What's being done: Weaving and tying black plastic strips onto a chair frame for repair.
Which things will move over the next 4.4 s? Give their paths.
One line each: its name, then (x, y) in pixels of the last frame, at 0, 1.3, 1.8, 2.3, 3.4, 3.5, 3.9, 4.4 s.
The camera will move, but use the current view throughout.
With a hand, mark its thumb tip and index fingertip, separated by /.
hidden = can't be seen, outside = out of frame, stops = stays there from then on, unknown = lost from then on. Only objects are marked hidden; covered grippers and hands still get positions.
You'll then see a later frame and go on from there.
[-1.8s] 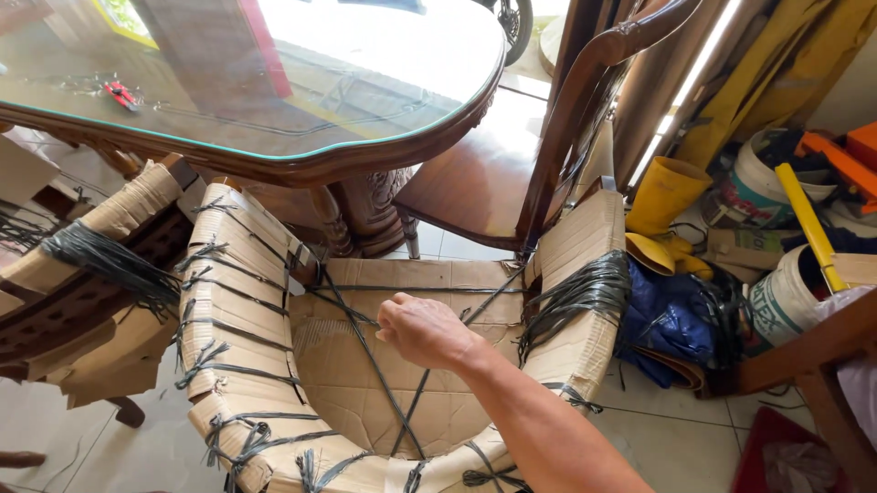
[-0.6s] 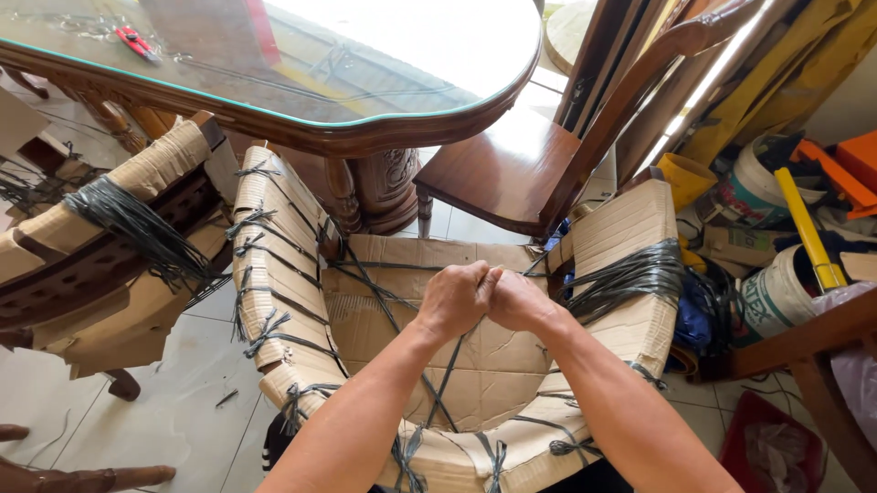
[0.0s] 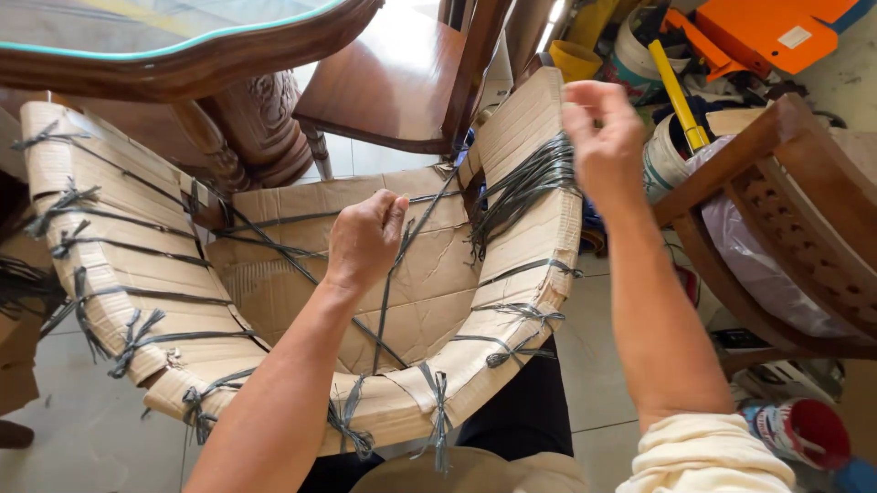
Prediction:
bundle of black plastic strips: (534, 179) (542, 193) (530, 241) (528, 253) stops
single black plastic strip: hidden hidden hidden hidden (482, 178) (481, 169) (503, 158) (530, 157)
left hand: (404, 203)/(399, 214) (416, 213)/(414, 220) (432, 240)/(435, 231) (433, 249)/(437, 237) (388, 184)/(392, 204) (364, 172)/(373, 192) (311, 157)/(320, 177) (303, 164)/(319, 133)
right hand: (561, 116)/(562, 97) (568, 205)/(576, 192) (552, 252)/(549, 216) (543, 218)/(546, 213) (575, 166)/(576, 165) (596, 157)/(596, 161) (686, 142)/(687, 164) (780, 163)/(754, 192)

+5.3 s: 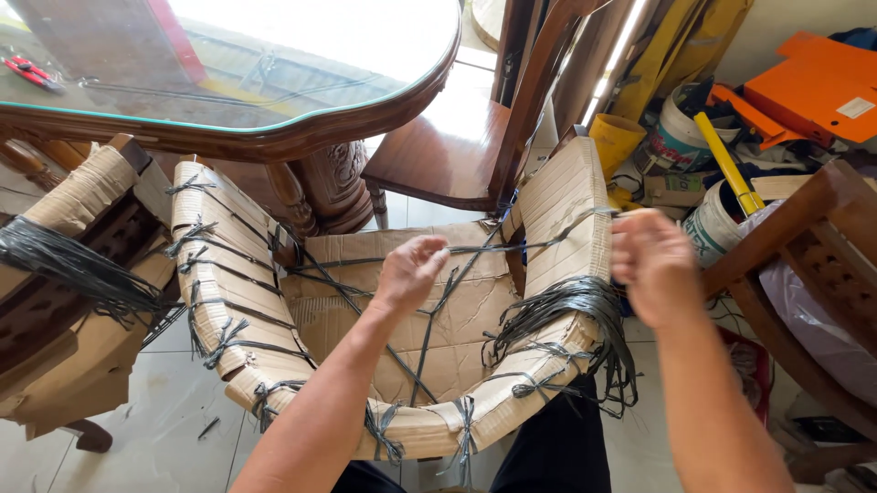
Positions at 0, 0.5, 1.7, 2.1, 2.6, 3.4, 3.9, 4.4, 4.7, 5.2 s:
single black plastic strip: (534, 244) (479, 251) (685, 306) (824, 281) (617, 274) (493, 269) (490, 248) (502, 210) (527, 192) (560, 168)
left hand: (448, 257)/(446, 241) (465, 253)/(466, 268) (461, 264)/(474, 264) (476, 278)/(483, 282) (465, 284)/(468, 292) (508, 276)/(508, 286) (479, 229)/(480, 236) (493, 168)/(492, 175) (544, 148)/(545, 152) (563, 173)/(565, 173)
right hand: (634, 220)/(622, 230) (499, 244)/(493, 255) (833, 205)/(819, 196) outside (652, 277)/(639, 277) (562, 271)/(558, 278) (561, 269)/(562, 274) (594, 227)/(589, 238) (627, 178)/(619, 192) (568, 155)/(568, 159)

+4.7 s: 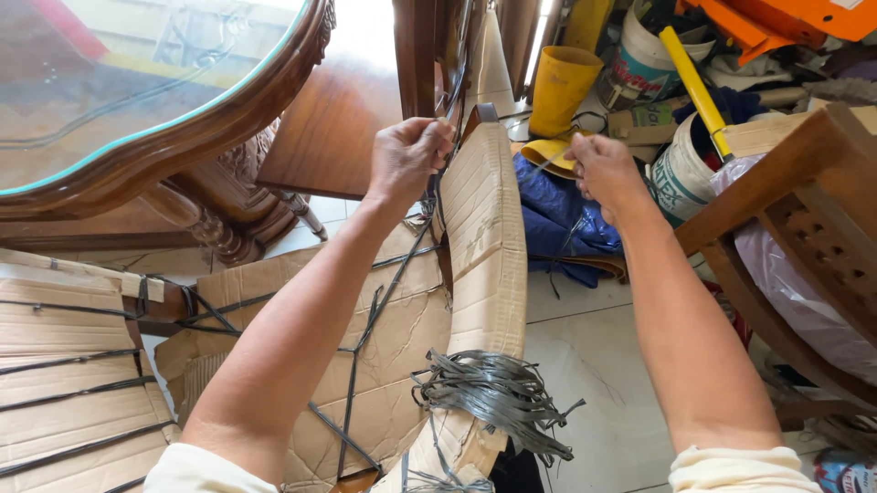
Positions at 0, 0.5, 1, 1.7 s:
single black plastic strip: (441, 185) (473, 149) (480, 140) (493, 131)
left hand: (444, 123)/(449, 127) (481, 152)/(486, 150) (491, 137)/(492, 162) (485, 131)/(488, 145)
right hand: (576, 135)/(568, 155) (477, 132)/(480, 136) (484, 116)/(483, 120) (552, 80)/(546, 85)

